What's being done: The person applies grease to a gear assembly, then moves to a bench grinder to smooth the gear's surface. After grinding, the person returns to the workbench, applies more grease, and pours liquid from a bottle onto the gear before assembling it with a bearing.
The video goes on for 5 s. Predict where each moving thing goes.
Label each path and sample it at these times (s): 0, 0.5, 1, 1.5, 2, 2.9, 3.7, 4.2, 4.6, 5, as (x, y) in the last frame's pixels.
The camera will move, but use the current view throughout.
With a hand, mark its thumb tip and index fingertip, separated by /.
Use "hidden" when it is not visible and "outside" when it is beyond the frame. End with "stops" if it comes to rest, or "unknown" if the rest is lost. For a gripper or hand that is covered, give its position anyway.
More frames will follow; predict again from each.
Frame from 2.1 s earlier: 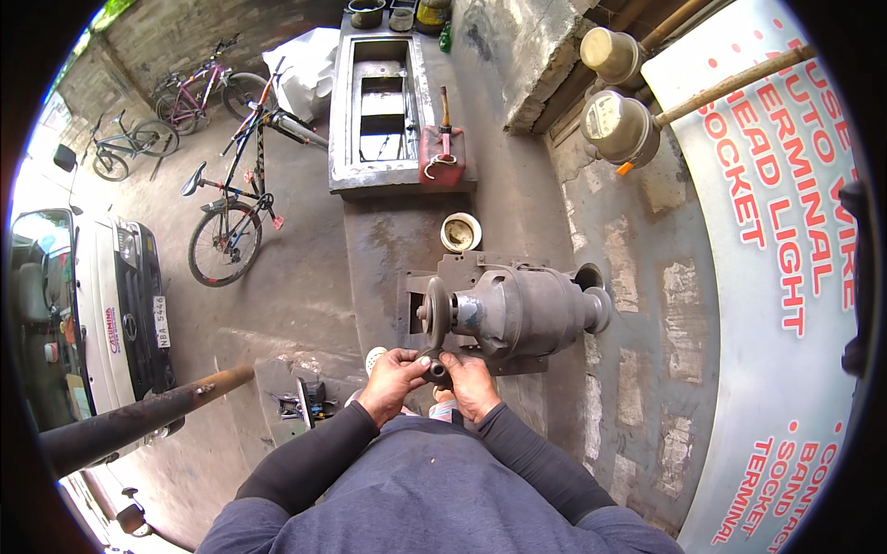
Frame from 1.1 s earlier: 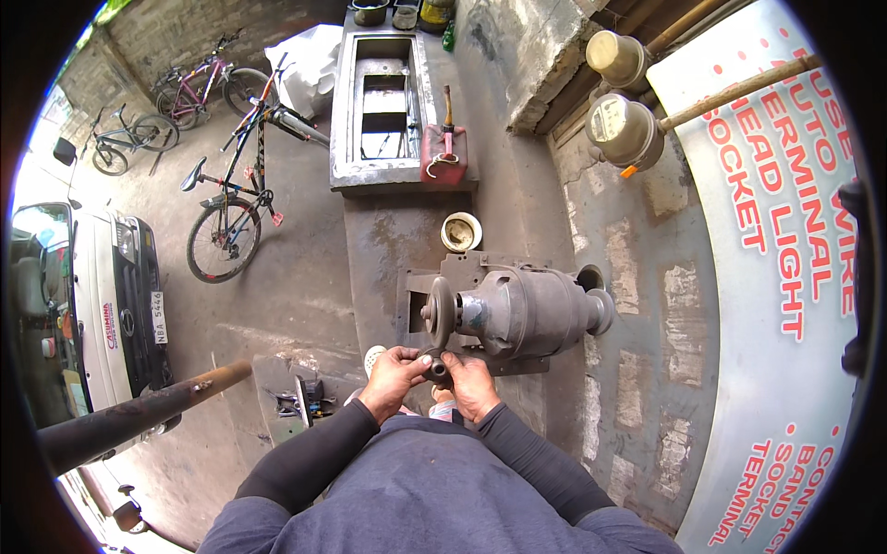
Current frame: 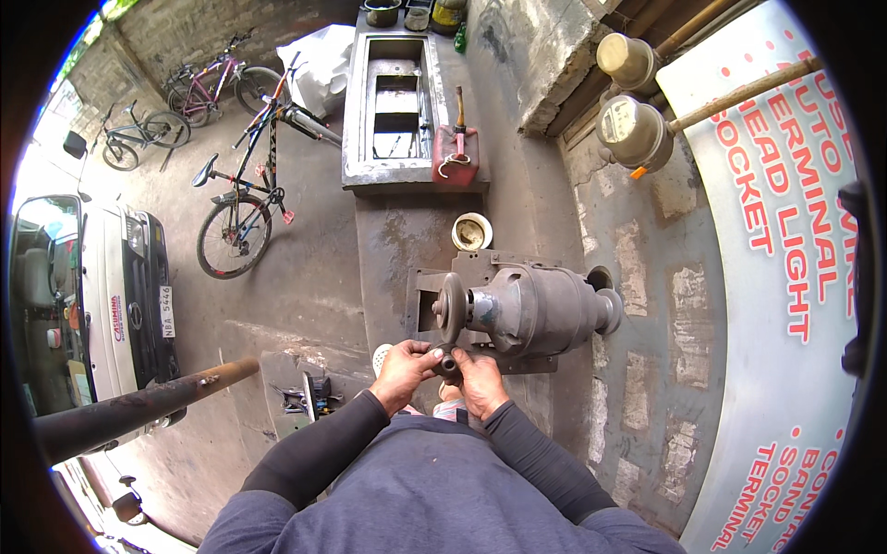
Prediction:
toothed metal gear with hub: (449, 364) (458, 369) (453, 366) (457, 365) (452, 366) (447, 365) (449, 368) (453, 374) (450, 389) (449, 379)
left hand: (440, 351)/(433, 347) (449, 365)/(441, 353) (441, 353)/(435, 349) (445, 355)/(440, 351) (448, 370)/(441, 356) (443, 375)/(435, 358) (436, 355)/(432, 350) (448, 389)/(439, 368) (439, 403)/(448, 380) (446, 397)/(442, 369)
right hand: (458, 347)/(446, 356) (464, 357)/(455, 359) (461, 348)/(448, 356) (463, 350)/(451, 358) (464, 364)/(450, 364) (457, 362)/(450, 355) (454, 349)/(443, 359) (465, 374)/(453, 358) (466, 378)/(443, 372) (453, 397)/(454, 360)

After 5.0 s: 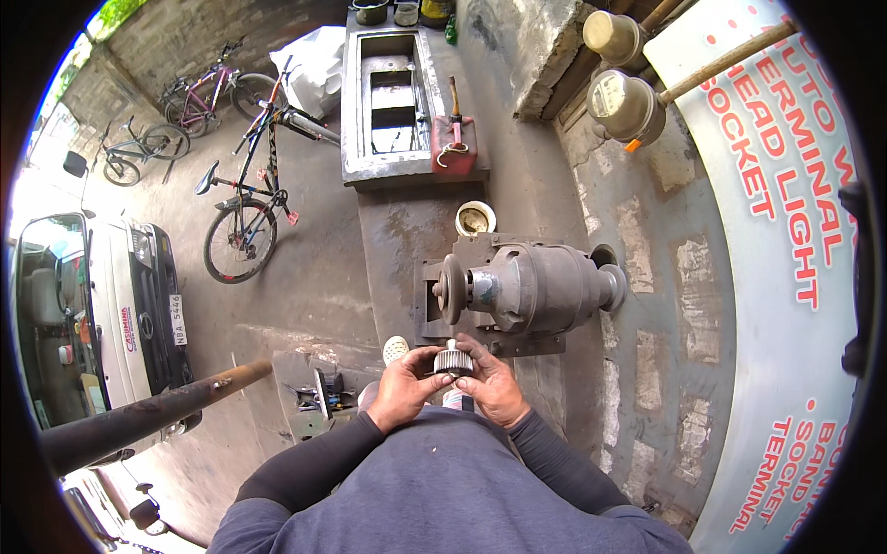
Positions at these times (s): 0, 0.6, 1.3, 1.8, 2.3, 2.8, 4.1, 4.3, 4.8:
toothed metal gear with hub: (453, 361) (457, 345) (455, 354) (452, 345) (464, 348) stops
left hand: (451, 380)/(446, 352) (450, 344)/(448, 337) (446, 356)/(445, 347) (447, 357)/(444, 340) (454, 347)/(449, 341) (452, 354)/(447, 343) (455, 360)/(451, 345) (454, 351)/(449, 342) (455, 358)/(451, 345)
right hand: (457, 379)/(457, 341) (469, 336)/(456, 333) (465, 343)/(452, 341) (461, 344)/(452, 335) (474, 336)/(460, 340) (473, 337)/(458, 340) (468, 348)/(462, 335) (466, 341)/(459, 339) (467, 348)/(468, 332)

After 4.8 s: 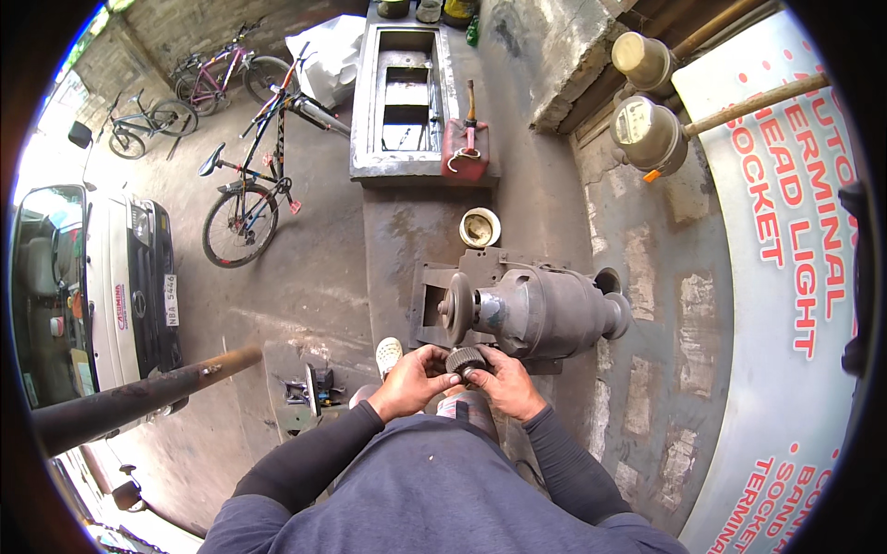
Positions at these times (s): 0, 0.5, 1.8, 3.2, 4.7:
right hand: (467, 367)/(469, 351) (453, 362)/(455, 361) stops

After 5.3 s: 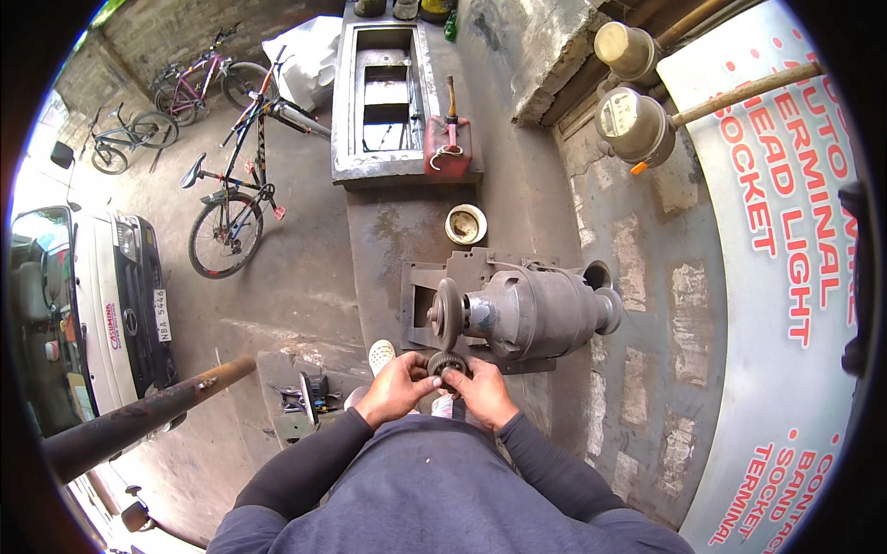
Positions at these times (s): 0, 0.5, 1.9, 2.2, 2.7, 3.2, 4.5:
toothed metal gear with hub: (448, 368) (457, 366) (394, 404) (381, 467) outside outside outside
left hand: (441, 379)/(434, 365) (444, 369)/(438, 359) (389, 426)/(375, 403) (380, 486)/(376, 471) outside outside outside
right hand: (446, 370)/(447, 366) (452, 362)/(448, 368) (519, 332)/(508, 344) (516, 311)/(504, 327) (478, 351)/(483, 347) (403, 518)/(398, 507) outside

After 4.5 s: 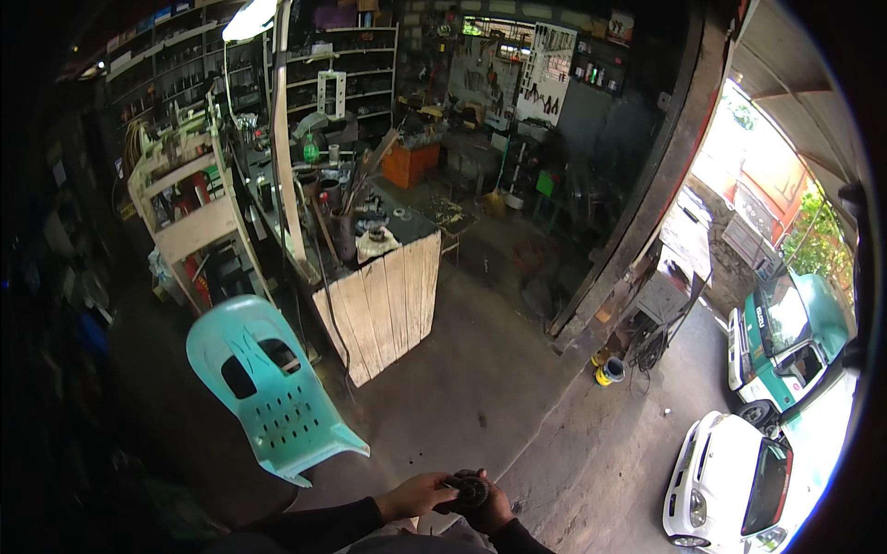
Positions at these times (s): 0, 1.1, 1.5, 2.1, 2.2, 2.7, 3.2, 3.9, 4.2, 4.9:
toothed metal gear with hub: (468, 490) (434, 241) (418, 213) (424, 218) (425, 216) (426, 218) (406, 193) (401, 180) (401, 174) (398, 172)
steel pinion shaft: hidden (375, 221) (375, 221) (375, 221) (376, 220) (393, 196) (395, 173) (401, 182) (400, 180) (396, 172)
left hand: (457, 494)/(462, 487) (442, 239)/(431, 242) (431, 209)/(411, 213) (430, 208)/(411, 224) (430, 207)/(413, 222) (423, 215)/(416, 223) (404, 193)/(396, 199) (408, 170)/(392, 186) (408, 164)/(392, 182) (404, 163)/(390, 180)
right hand: (454, 498)/(456, 482) (502, 267)/(502, 265) (461, 222)/(456, 223) (388, 213)/(371, 206) (386, 214)/(371, 209) (398, 193)/(387, 196) (397, 164)/(386, 165) (404, 170)/(398, 183) (405, 171)/(396, 180) (399, 165)/(392, 173)

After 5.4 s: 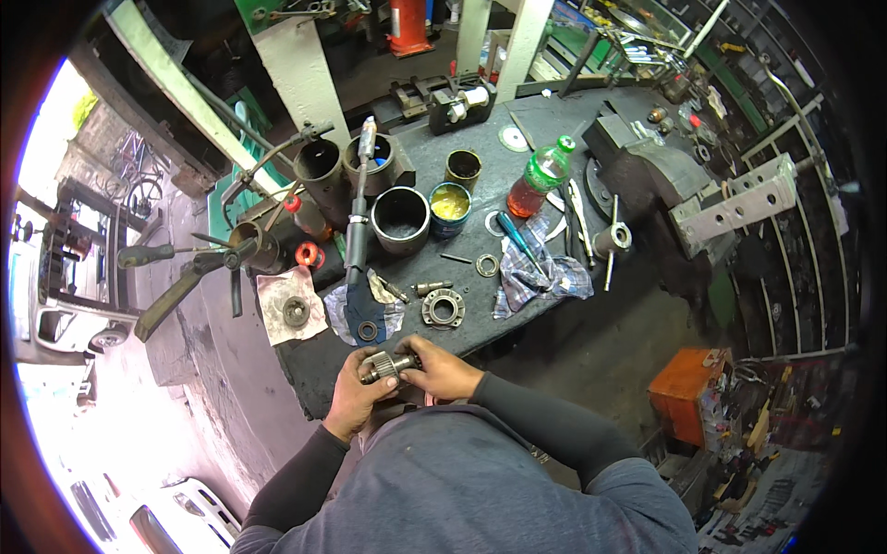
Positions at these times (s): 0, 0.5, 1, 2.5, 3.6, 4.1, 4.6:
toothed metal gear with hub: (381, 367) (399, 351) (395, 352) (408, 351) stops
steel pinion shaft: (406, 363) (418, 346) hidden hidden hidden hidden hidden
blue-handled screwdriver: (518, 240) (518, 240) (520, 234) (439, 345) (430, 341) (435, 338) (427, 336)
left hand: (393, 378)/(381, 353) (411, 366)/(393, 334) (410, 367)/(394, 331) (422, 366)/(399, 333) stops
right hand: (403, 375)/(401, 352) (430, 348)/(426, 326) (542, 255)/(546, 250) (413, 348)/(415, 339) (408, 345)/(408, 336) stops

